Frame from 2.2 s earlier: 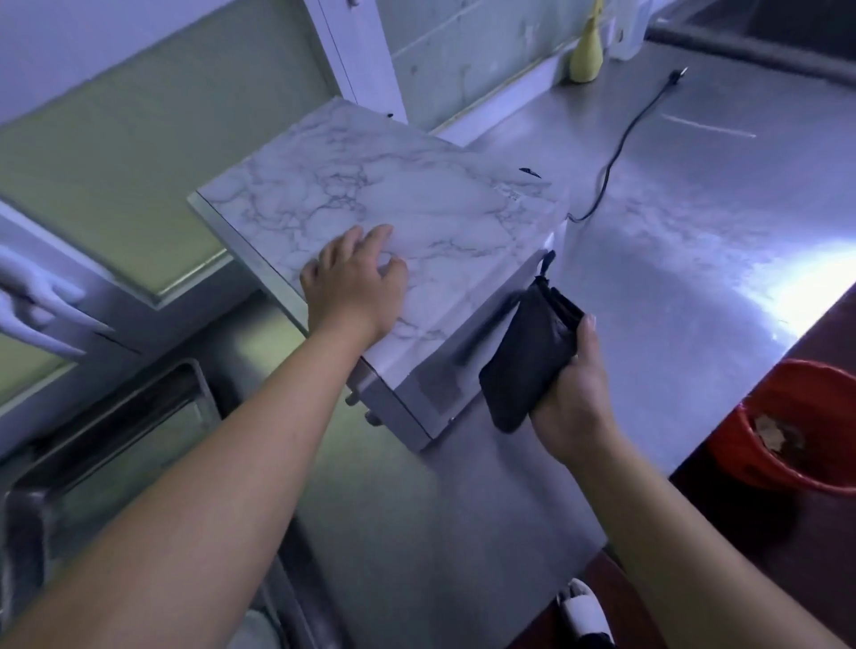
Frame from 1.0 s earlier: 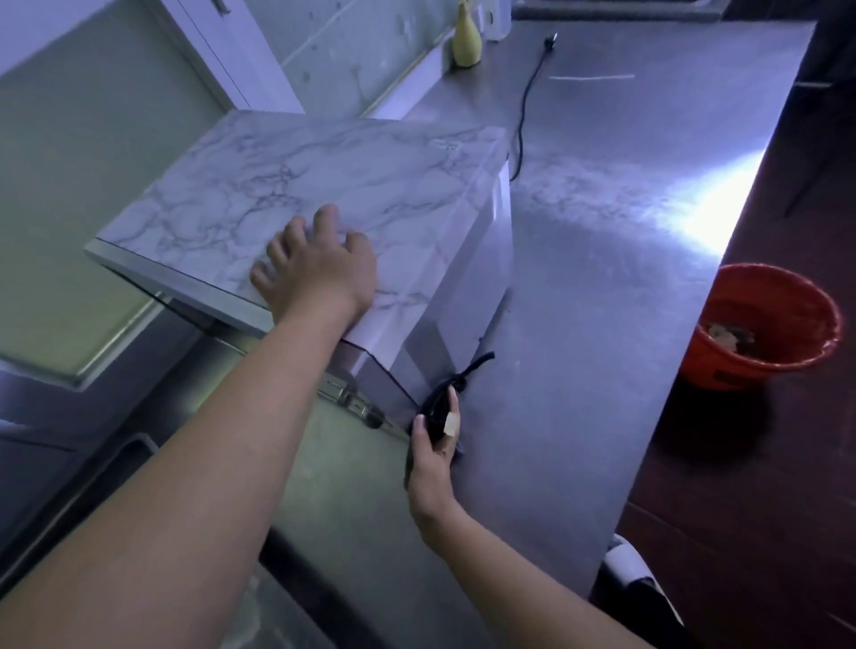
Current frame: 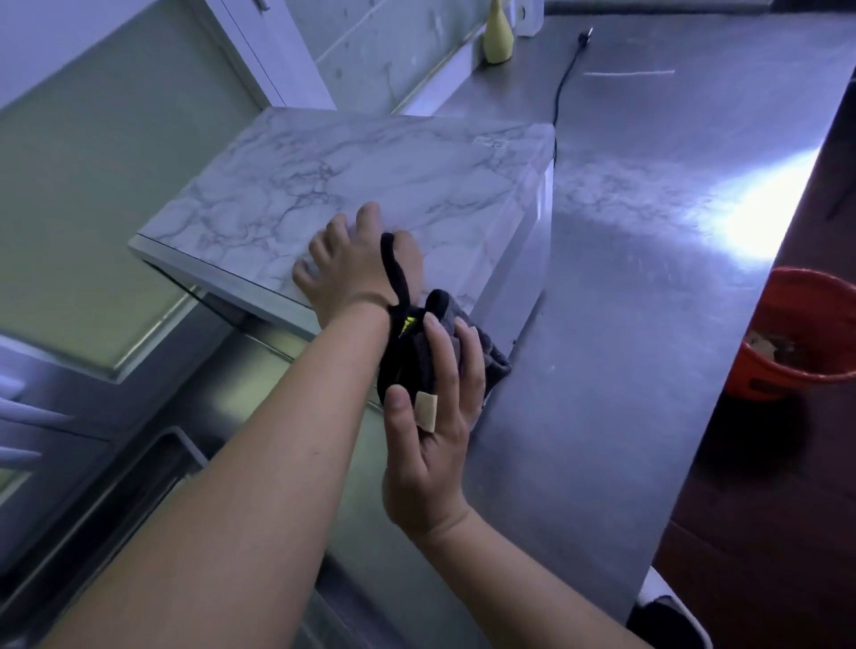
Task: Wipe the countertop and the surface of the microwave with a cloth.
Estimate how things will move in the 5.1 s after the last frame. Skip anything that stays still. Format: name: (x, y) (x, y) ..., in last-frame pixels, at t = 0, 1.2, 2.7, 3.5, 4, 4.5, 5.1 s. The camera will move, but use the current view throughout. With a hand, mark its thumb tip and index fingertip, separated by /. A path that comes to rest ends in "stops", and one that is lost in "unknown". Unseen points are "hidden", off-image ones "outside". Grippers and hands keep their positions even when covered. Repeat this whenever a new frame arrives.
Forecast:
dark grey cloth: (435, 348) (560, 329) (577, 485) (659, 221) (672, 256) stops
marble-topped microwave: (368, 234) (368, 234) (368, 234) (368, 234) (368, 234) (392, 250) (390, 242)
left hand: (386, 238)/(377, 214) (385, 240)/(366, 214) (385, 244)/(377, 241) (588, 375)/(592, 359) (547, 342)/(549, 328) (412, 335)/(371, 411) (411, 297)/(379, 371)
right hand: (406, 373)/(430, 317) (590, 276)/(574, 276) (586, 471)/(567, 462) (696, 220)/(680, 193) (631, 238)/(612, 225) (469, 139)/(456, 124) (459, 131)/(471, 137)

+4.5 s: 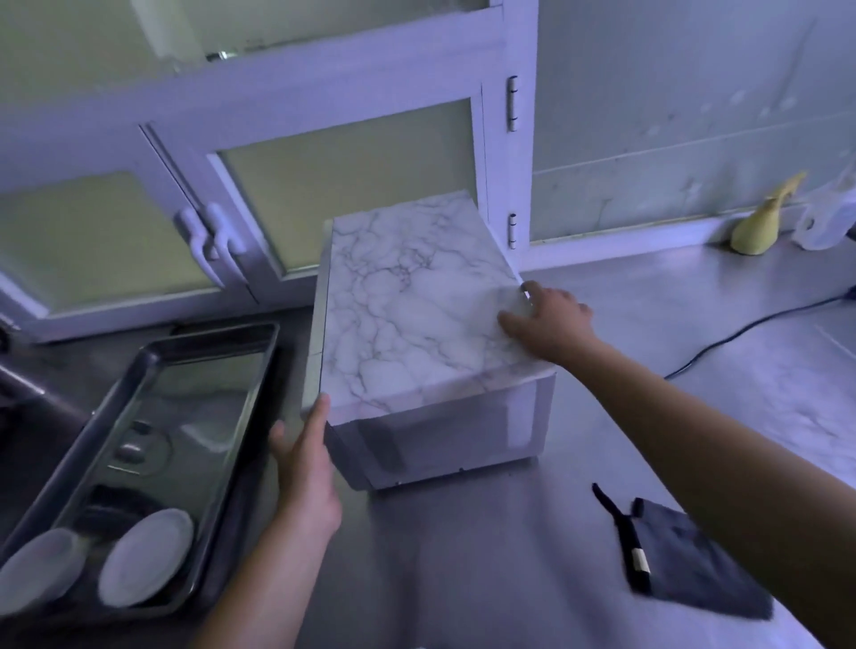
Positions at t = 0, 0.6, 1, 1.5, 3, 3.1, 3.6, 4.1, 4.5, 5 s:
marble-topped microwave: (428, 335) (438, 328) (443, 333) (450, 351) (456, 356) (463, 356) (461, 335) (425, 305) (425, 305) (435, 317)
black power cord: (736, 335) (736, 335) (736, 335) (736, 335) (736, 335) (736, 335) (736, 335) (736, 335) (736, 335) (487, 446)
left hand: (323, 396)/(289, 413) (354, 376)/(316, 397) (335, 379)/(305, 390) (324, 371)/(292, 362) (377, 418)/(328, 393) (380, 419)/(334, 392) (354, 381)/(331, 363) (298, 314)/(289, 300) (286, 310)/(280, 306) (449, 467)/(451, 427)
right hand: (505, 312)/(524, 293) (508, 301)/(530, 308) (503, 327)/(532, 332) (490, 380)/(527, 397) (591, 282)/(626, 254) (597, 253)/(632, 237) (583, 253)/(614, 256) (559, 269)/(595, 271) (549, 271)/(590, 266) (597, 481)/(594, 469)

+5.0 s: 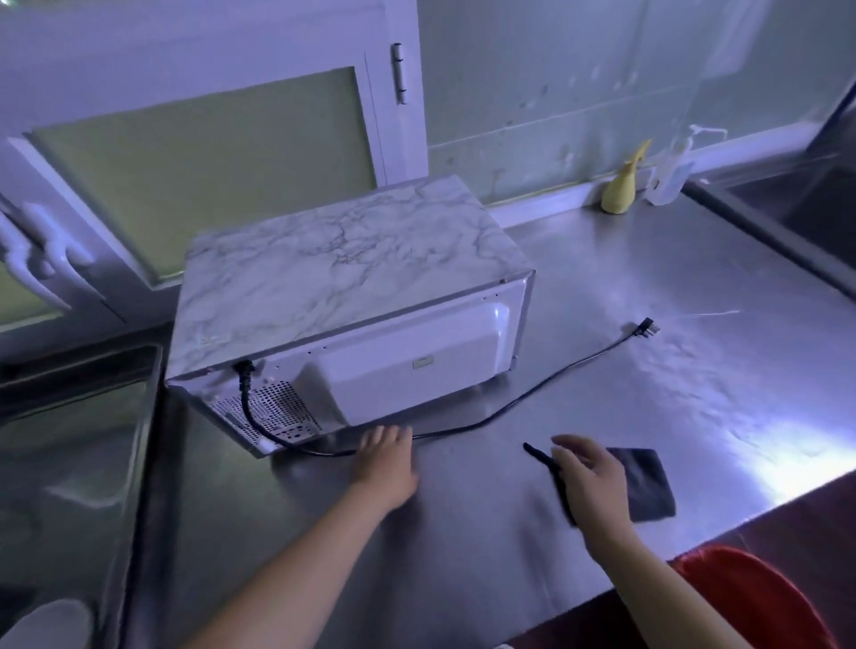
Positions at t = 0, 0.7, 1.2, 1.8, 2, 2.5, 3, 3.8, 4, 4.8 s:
dark grey cloth: (635, 484) (635, 484) (635, 484) (635, 484) (635, 484) (635, 484) (635, 484) (635, 484) (635, 484) (621, 494)
black power cord: (441, 432) (455, 479) (464, 493) (517, 477) (430, 552) outside outside outside (265, 490) (265, 490)
left hand: (410, 463)/(406, 421) (514, 477)/(518, 476) (510, 496)/(518, 488) (391, 435)/(387, 402) (158, 455)/(165, 387) outside outside outside outside (460, 527)/(473, 522)
right hand: (555, 449)/(550, 439) (594, 475)/(582, 482) (627, 382)/(624, 378) (470, 318)/(458, 303) (279, 470)/(269, 482) outside outside outside (201, 601)/(193, 600) (638, 488)/(666, 476)

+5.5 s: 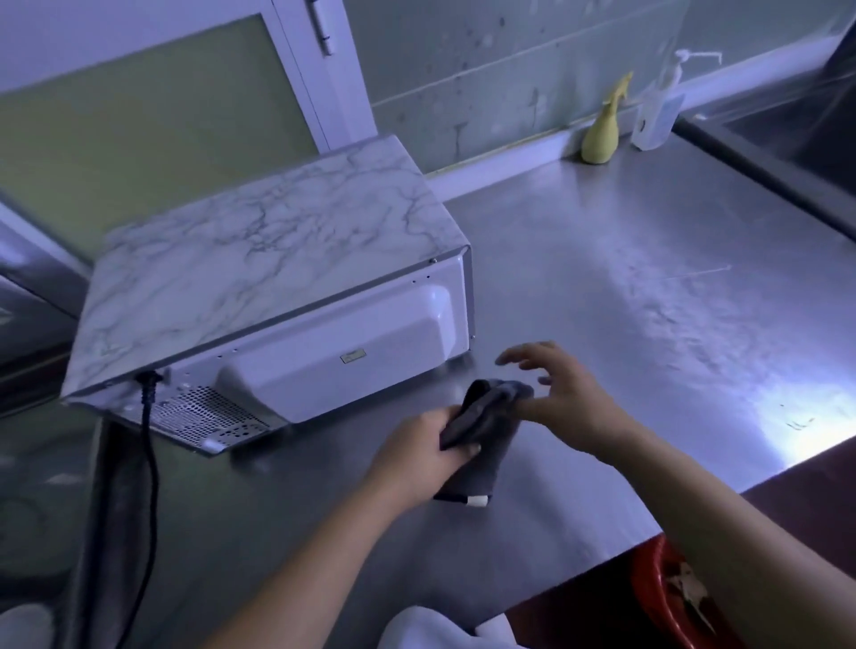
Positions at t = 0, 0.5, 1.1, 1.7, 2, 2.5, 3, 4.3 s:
dark grey cloth: (481, 435) (460, 435) (453, 269) (472, 351) (490, 370) (463, 268) (452, 330) (509, 317)
left hand: (476, 445)/(478, 430) (451, 479)/(461, 448) (354, 242)/(347, 216) (352, 239)/(347, 209) (359, 245)/(356, 225) (275, 262)/(265, 234) (276, 259)/(269, 231) (275, 264)/(270, 240)
right hand: (505, 407)/(498, 370) (444, 416)/(437, 425) (404, 290)/(436, 228) (452, 338)/(443, 347) (485, 345)/(487, 345) (419, 302)/(425, 262) (421, 363)/(418, 322) (475, 322)/(472, 307)

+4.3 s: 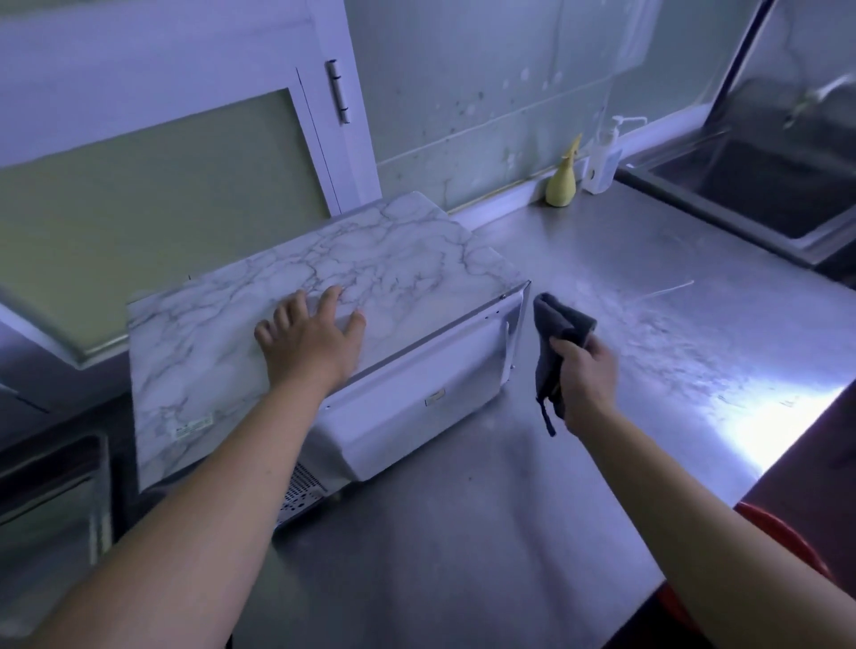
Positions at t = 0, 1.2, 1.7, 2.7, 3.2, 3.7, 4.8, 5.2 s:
dark grey cloth: (558, 341) (470, 424) (493, 405) (444, 365) (457, 350) (425, 386) (362, 520) (445, 444)
left hand: (353, 312)/(336, 290) (353, 310)/(334, 285) (348, 307)/(332, 282) (350, 310)/(331, 287) (356, 305)/(333, 282) (348, 307)/(326, 283) (356, 306)/(338, 289) (293, 331)/(285, 298)
right hand: (552, 346)/(549, 333) (463, 422)/(477, 412) (498, 387)/(496, 389) (416, 381)/(446, 337) (444, 333)/(485, 314) (401, 396)/(422, 358) (384, 505)/(376, 499) (467, 393)/(445, 415)

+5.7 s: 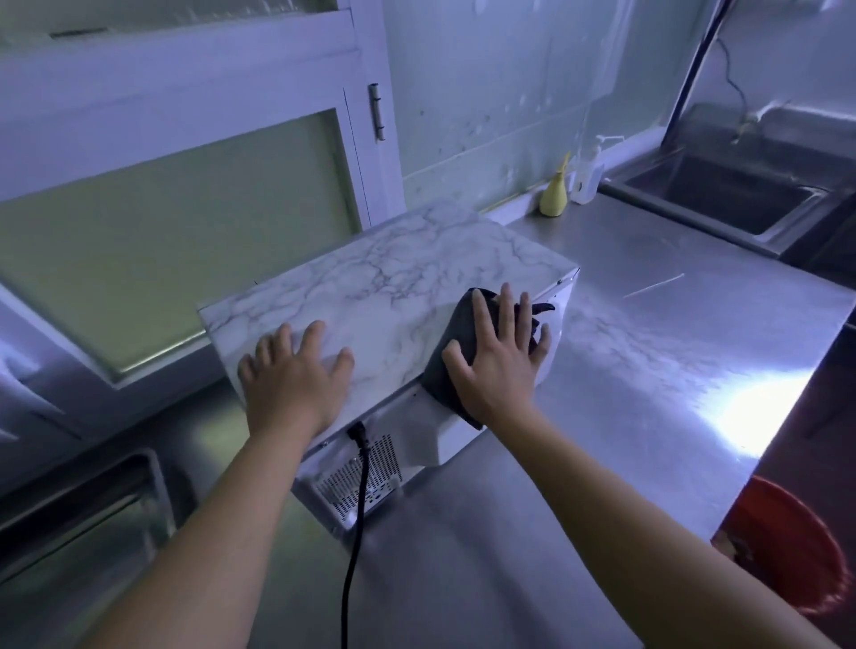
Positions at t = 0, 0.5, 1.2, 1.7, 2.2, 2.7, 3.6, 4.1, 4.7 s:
dark grey cloth: (475, 351) (453, 381) (438, 456) (426, 542) (443, 382) (413, 418) (419, 582) (382, 434) (391, 492)
right hand: (455, 342)/(479, 289) (430, 400)/(457, 348) (457, 443)/(476, 436) (448, 503)/(407, 506) (428, 386)/(463, 340) (383, 467)/(393, 418) (425, 584)/(403, 528) (383, 475)/(378, 445) (384, 524)/(391, 486)

